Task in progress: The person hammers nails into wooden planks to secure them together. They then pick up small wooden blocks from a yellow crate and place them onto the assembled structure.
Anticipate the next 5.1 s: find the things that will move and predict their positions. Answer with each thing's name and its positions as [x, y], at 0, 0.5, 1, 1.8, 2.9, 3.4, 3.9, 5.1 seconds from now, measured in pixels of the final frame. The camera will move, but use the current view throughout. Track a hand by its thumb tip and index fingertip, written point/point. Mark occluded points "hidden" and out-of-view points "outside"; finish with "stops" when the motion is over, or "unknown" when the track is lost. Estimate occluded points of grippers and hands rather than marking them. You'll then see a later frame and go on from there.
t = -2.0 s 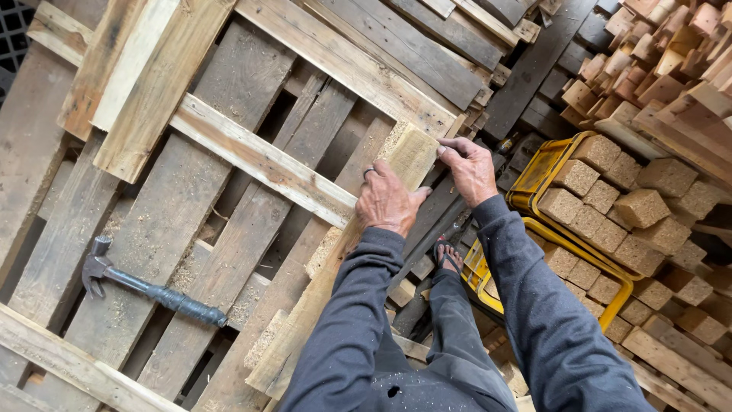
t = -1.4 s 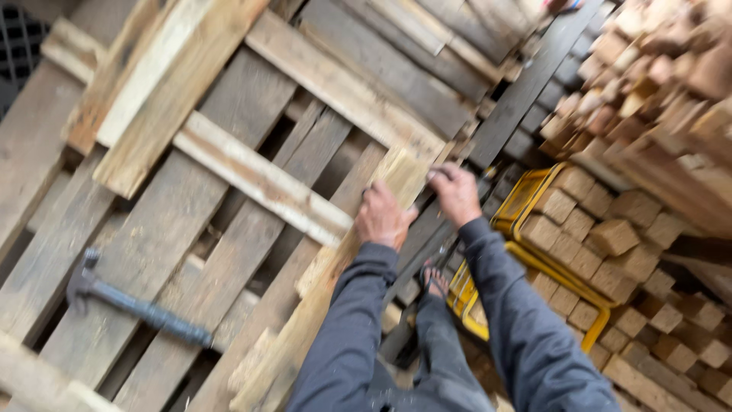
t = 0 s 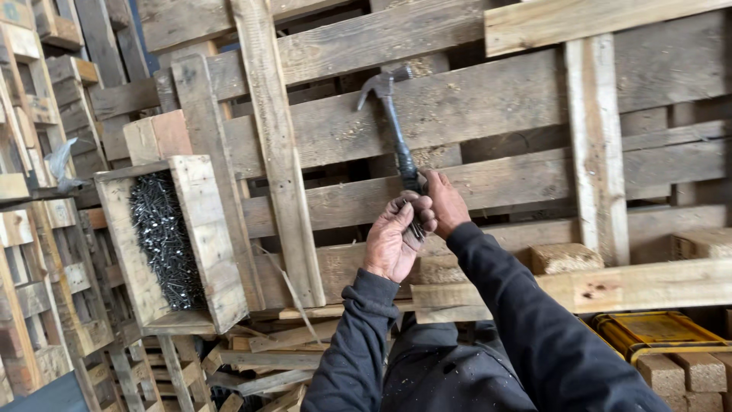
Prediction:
claw hammer with black wrapped handle: [397, 135] [448, 116] [704, 372] [670, 363] [726, 411] [669, 395] [680, 387] [630, 371]
pale wooden plank with a reddish knot: [583, 290] [583, 290] [583, 290] [583, 290] [583, 290] [585, 293] [577, 286] [553, 275]
handful of nails: [414, 227] [431, 232] [609, 309] [689, 279] [679, 273] hidden hidden hidden
left hand: [406, 204]/[414, 197] [429, 221]/[431, 216] [632, 303]/[625, 303] [702, 286]/[706, 276] [697, 272]/[704, 259] [660, 295]/[658, 253] [661, 293]/[660, 260] [641, 299]/[652, 251]
right hand: [423, 196]/[421, 168] [451, 181]/[455, 177] [618, 379]/[620, 380] [631, 387]/[615, 384] outside/[635, 407] outside/[604, 403] [646, 407]/[615, 397] [623, 408]/[643, 396]

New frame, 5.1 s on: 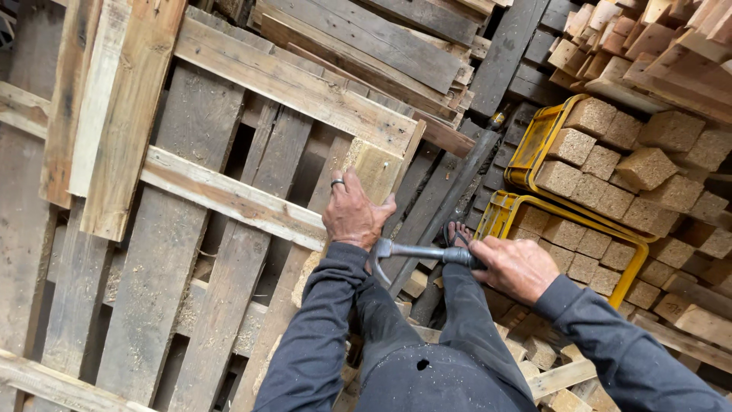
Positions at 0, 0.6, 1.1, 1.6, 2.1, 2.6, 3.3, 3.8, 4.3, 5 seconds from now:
claw hammer with black wrapped handle: [437, 254] [450, 283] [475, 232] [441, 224] [453, 215] [445, 220] [453, 221] [540, 210] [633, 273] [471, 198]
pale wooden plank with a reddish knot: [326, 257] [328, 277] stops
handful of nails: hidden hidden [349, 175] [352, 169] [353, 172] [349, 177] [370, 172] [347, 166] hidden hidden
left hand: [394, 197]/[352, 169] [382, 201]/[346, 183] [352, 176]/[352, 170] [353, 163]/[353, 159] [357, 161]/[356, 168] [362, 164]/[355, 164] [374, 169]/[372, 160] [351, 165]/[349, 153] [325, 154]/[332, 153] [321, 152]/[325, 154]
right hand: [472, 275]/[476, 250] [475, 306]/[477, 294] [468, 275]/[464, 278] [434, 240]/[437, 259] [448, 235]/[451, 248] [442, 239]/[451, 251] [452, 269]/[454, 270] [471, 272]/[464, 255] [529, 296]/[507, 237] [444, 241]/[453, 243]

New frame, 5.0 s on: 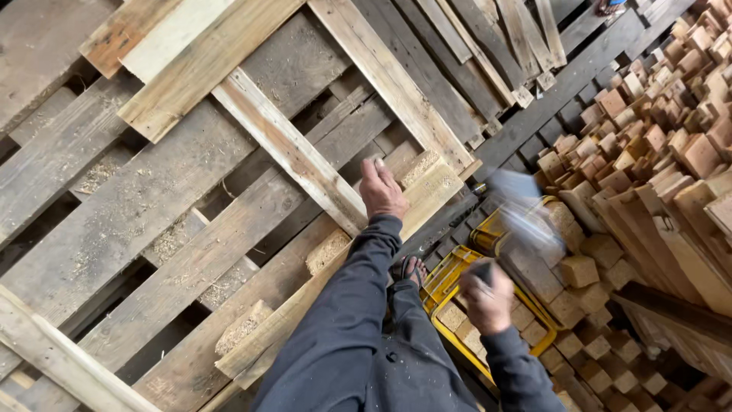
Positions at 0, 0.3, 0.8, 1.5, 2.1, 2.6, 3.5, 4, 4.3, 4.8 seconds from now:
claw hammer with black wrapped handle: [503, 246] [463, 241] [418, 284] [414, 303] [400, 323] [417, 342] [395, 339] [405, 332] [404, 325] [387, 305]
pale wooden plank with a reddish knot: [345, 269] [345, 269] [345, 269] [345, 269] [345, 269] [355, 273] [348, 262] [346, 258] [347, 253] [354, 243]
handful of nails: hidden hidden [304, 250] [296, 269] hidden hidden hidden hidden hidden [320, 295]
left hand: [380, 157]/[380, 160] [389, 148]/[388, 146] [319, 242]/[319, 241] [299, 256]/[307, 252] [326, 245]/[332, 238] [343, 301]/[299, 249] [335, 283]/[297, 248] [342, 281]/[306, 248] [342, 266]/[317, 243] [312, 269]/[323, 267]
right hand: [471, 272]/[470, 277] [453, 271]/[450, 276] [416, 323]/[415, 318] [400, 334]/[397, 346] [388, 350]/[378, 363] [409, 372]/[407, 389] [384, 368]/[378, 379] [395, 364]/[393, 376] [395, 366]/[394, 375] [385, 342]/[386, 350]

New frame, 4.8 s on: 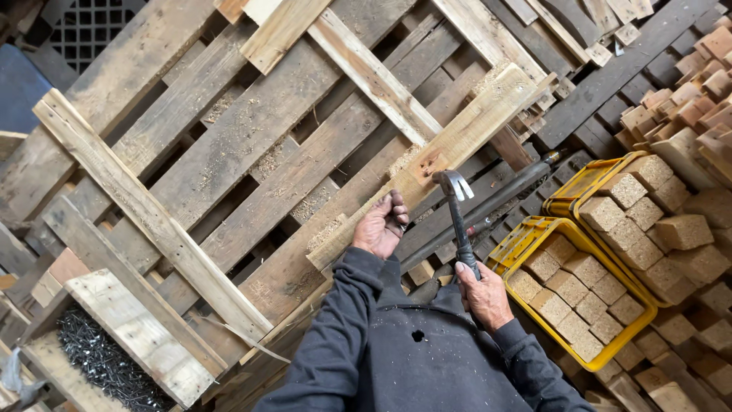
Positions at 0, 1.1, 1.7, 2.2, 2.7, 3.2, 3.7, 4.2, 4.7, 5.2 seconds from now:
claw hammer with black wrapped handle: [460, 231] [468, 235] [480, 239] [559, 247] [672, 270] [705, 199] [498, 206] [476, 213] [460, 224] [461, 232]
handful of nails: [395, 220] [406, 191] [414, 188] [396, 177] [370, 176] [369, 174] [383, 183] [396, 192] [396, 203] [405, 193]
left hand: [387, 195]/[397, 193] [420, 184]/[415, 182] [426, 186]/[420, 185] [399, 182]/[396, 171] [371, 172]/[372, 167] [372, 167]/[373, 166] [370, 161]/[379, 167] [392, 177]/[403, 171] [404, 194]/[401, 203] [368, 223]/[369, 222]
right hand: [458, 265]/[460, 277] [466, 264]/[463, 274] [477, 278]/[477, 282] [509, 293]/[501, 279] [568, 279]/[533, 261] [603, 236]/[588, 240] [495, 249]/[496, 261] [469, 248]/[465, 261] [452, 256]/[450, 271] [449, 257]/[451, 268]

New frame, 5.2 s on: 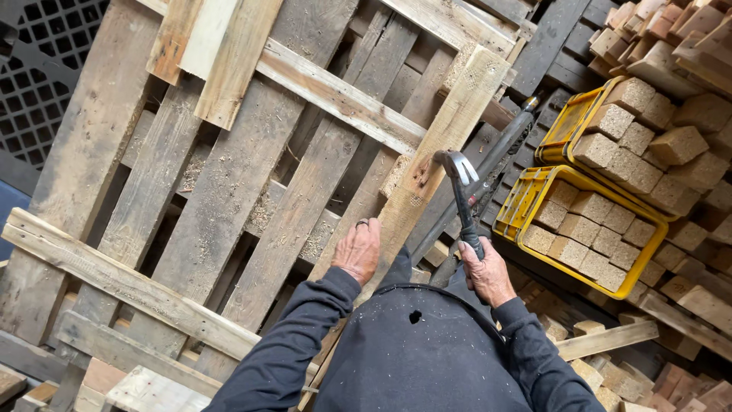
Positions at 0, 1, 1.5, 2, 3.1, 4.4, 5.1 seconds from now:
claw hammer with black wrapped handle: [464, 215] [467, 209] [468, 203] [487, 186] [511, 186] [419, 168] [389, 170]
pale wooden plank with a reddish knot: [419, 183] [419, 183] [419, 183] [419, 183] [419, 183] [419, 183] [405, 166]
handful of nails: [398, 195] [409, 170] [413, 168] hidden hidden hidden hidden
left hand: [370, 235]/[371, 232] [416, 166]/[412, 158] [417, 162]/[417, 151] [370, 168]/[356, 162] [371, 162]/[359, 158] [347, 287]/[340, 284] [341, 276]/[332, 269]
right hand: [460, 244]/[464, 252] [464, 248]/[465, 257] [471, 247]/[473, 250] [496, 225]/[493, 237] [505, 235]/[501, 244] [445, 207]/[451, 184] [415, 206]/[418, 182]

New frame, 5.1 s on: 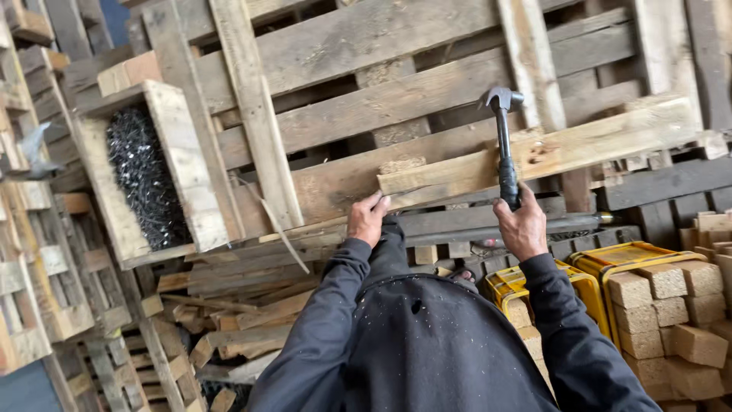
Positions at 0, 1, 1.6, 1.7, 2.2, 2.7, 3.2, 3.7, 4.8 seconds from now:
claw hammer with black wrapped handle: [506, 154] [496, 157] [496, 157] [496, 157] [496, 157] [496, 157] [496, 157] [502, 155] [466, 227]
handful of nails: hidden hidden hidden hidden hidden hidden [365, 223] [388, 208] [400, 195]
left hand: [390, 195]/[382, 188] [394, 211]/[386, 196] [392, 215]/[388, 167] [390, 214]/[388, 168] [397, 216]/[377, 184] [397, 217]/[390, 192] [375, 219]/[366, 208] [380, 196]/[393, 184] [408, 178]/[409, 182]
right hand: [498, 199]/[515, 185] [422, 216]/[440, 187] [417, 211]/[417, 169] [417, 211]/[415, 172] [415, 210]/[413, 173] [418, 213]/[415, 172] [426, 228]/[445, 202] [495, 196]/[525, 182] [463, 260]/[466, 266]

